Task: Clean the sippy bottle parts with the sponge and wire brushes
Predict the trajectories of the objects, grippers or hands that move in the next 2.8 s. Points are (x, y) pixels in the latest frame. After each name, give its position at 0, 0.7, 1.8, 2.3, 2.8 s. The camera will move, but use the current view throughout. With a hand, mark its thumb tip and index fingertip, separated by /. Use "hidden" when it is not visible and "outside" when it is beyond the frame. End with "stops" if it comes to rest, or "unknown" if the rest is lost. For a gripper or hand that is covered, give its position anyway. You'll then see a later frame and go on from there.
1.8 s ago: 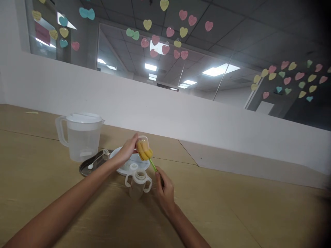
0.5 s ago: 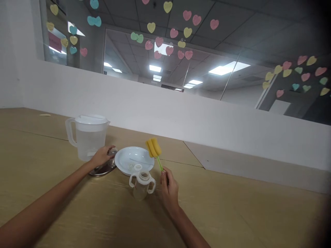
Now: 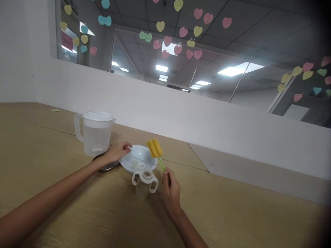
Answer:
small clear silicone nipple: (134, 165) (133, 150) (116, 151) hidden hidden
white screw collar ring: (141, 165) (141, 165) (141, 165) (140, 163) (134, 147)
left hand: (127, 151)/(129, 147) (134, 152)/(132, 150) (121, 151)/(123, 148) (138, 166)/(139, 163) (133, 152)/(135, 141)

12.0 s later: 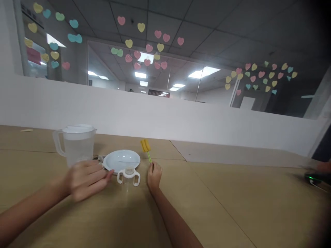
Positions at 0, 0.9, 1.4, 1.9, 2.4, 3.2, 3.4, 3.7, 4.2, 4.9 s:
yellow sponge brush with green handle: (148, 154) (145, 156) (146, 154) (132, 158) (131, 163) (140, 153) (143, 152) (134, 158) (132, 164) (150, 154)
clear sippy bottle with white handles: (128, 179) (128, 179) (126, 177) (112, 149) (113, 145) (110, 138) (117, 144) (117, 147) (117, 147) (108, 137)
left hand: (110, 170)/(107, 178) (131, 157)/(134, 159) (130, 180)/(134, 168) (120, 154)/(121, 143) (120, 152)/(127, 149) (118, 146)/(121, 146) (120, 151)/(124, 150) (121, 152)/(125, 142) (128, 157)/(132, 156) (119, 143)/(123, 141)
right hand: (153, 163)/(149, 164) (149, 163)/(146, 164) (150, 163)/(147, 163) (139, 167)/(135, 163) (138, 170)/(136, 165) (145, 163)/(143, 162) (148, 161)/(146, 161) (142, 166)/(139, 164) (137, 169)/(135, 167) (153, 161)/(151, 162)

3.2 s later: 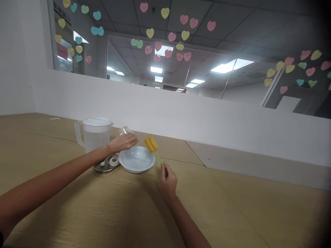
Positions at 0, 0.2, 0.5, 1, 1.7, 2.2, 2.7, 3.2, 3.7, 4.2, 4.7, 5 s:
yellow sponge brush with green handle: (157, 154) (160, 153) (150, 159) (148, 165) (168, 156) (160, 167) (158, 167) (157, 167) (154, 150) stops
clear sippy bottle with white handles: (127, 134) (133, 141) (132, 145) (134, 145) (124, 133) (137, 175) (137, 178) stops
clear spout with weighted straw: (110, 157) (110, 157) (110, 157) (110, 157) (110, 157) (110, 157) (110, 157) (113, 154) (115, 152) (117, 138) (136, 124) (139, 121)
thin wire straw brush: (140, 160) (140, 160) (140, 160) (140, 160) (140, 160) (140, 160) (140, 160) (140, 160) (140, 160) (140, 154) (136, 141) (148, 106)
left hand: (133, 143)/(137, 143) (135, 149)/(140, 148) (136, 150)/(141, 140) (144, 157)/(148, 157) (135, 140)/(138, 139) (143, 176)/(144, 161) (140, 181)/(142, 164) (119, 151)/(121, 151) (116, 155)/(115, 155) (113, 142)/(120, 138) (135, 137)/(138, 139) (139, 138)/(140, 141)
right hand: (163, 166)/(159, 164) (165, 165)/(162, 163) (159, 169)/(155, 165) (153, 172)/(150, 168) (171, 165)/(167, 164) (165, 170)/(162, 172) (161, 172)/(160, 176) (162, 171)/(160, 175) (156, 160)/(156, 158) (153, 156)/(151, 156) (143, 139)/(139, 148) (167, 124)/(160, 137)

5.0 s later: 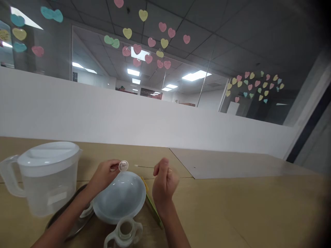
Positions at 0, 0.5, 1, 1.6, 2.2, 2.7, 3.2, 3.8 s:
clear spout with weighted straw: (124, 166) (122, 164) (117, 173) (118, 186) (118, 191) (119, 201) (115, 202) (118, 195)
thin wire straw brush: (145, 167) (142, 165) hidden hidden hidden hidden (116, 221) (120, 202)
left hand: (121, 168)/(122, 171) (119, 166)/(121, 167) (119, 170)/(119, 175) (121, 172)/(123, 175) (123, 172)/(128, 175) (127, 174)/(131, 176) (128, 175)/(130, 184) (127, 175)/(132, 179)
right hand: (163, 159)/(154, 178) (156, 161)/(147, 181) (150, 183)/(143, 203) (156, 180)/(146, 203) (144, 181)/(138, 198) (138, 179)/(133, 194) (128, 166)/(125, 179) (133, 169)/(130, 166)

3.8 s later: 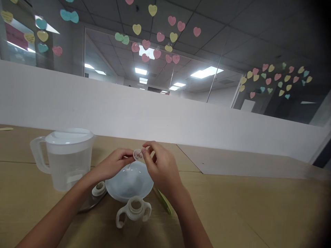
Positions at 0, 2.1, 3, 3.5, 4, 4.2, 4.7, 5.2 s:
clear spout with weighted straw: (138, 154) (141, 153) (142, 153) (142, 153) (143, 152) (143, 151) (141, 149) (139, 155)
thin wire straw brush: (142, 152) (178, 159) (164, 151) (164, 151) (155, 149) (151, 148) (168, 142) (184, 137)
left hand: (139, 157)/(142, 162) (138, 154)/(141, 156) (139, 155)/(144, 157) (140, 155)/(145, 157) (140, 153)/(144, 154) (140, 153)/(145, 154) (139, 150)/(143, 152) (137, 157)/(137, 160)
right hand: (145, 150)/(142, 148) (221, 169)/(234, 157) (197, 154)/(192, 154) (199, 153)/(195, 153) (178, 151)/(167, 148) (170, 149)/(160, 147) (148, 146)/(141, 147) (213, 140)/(221, 143)

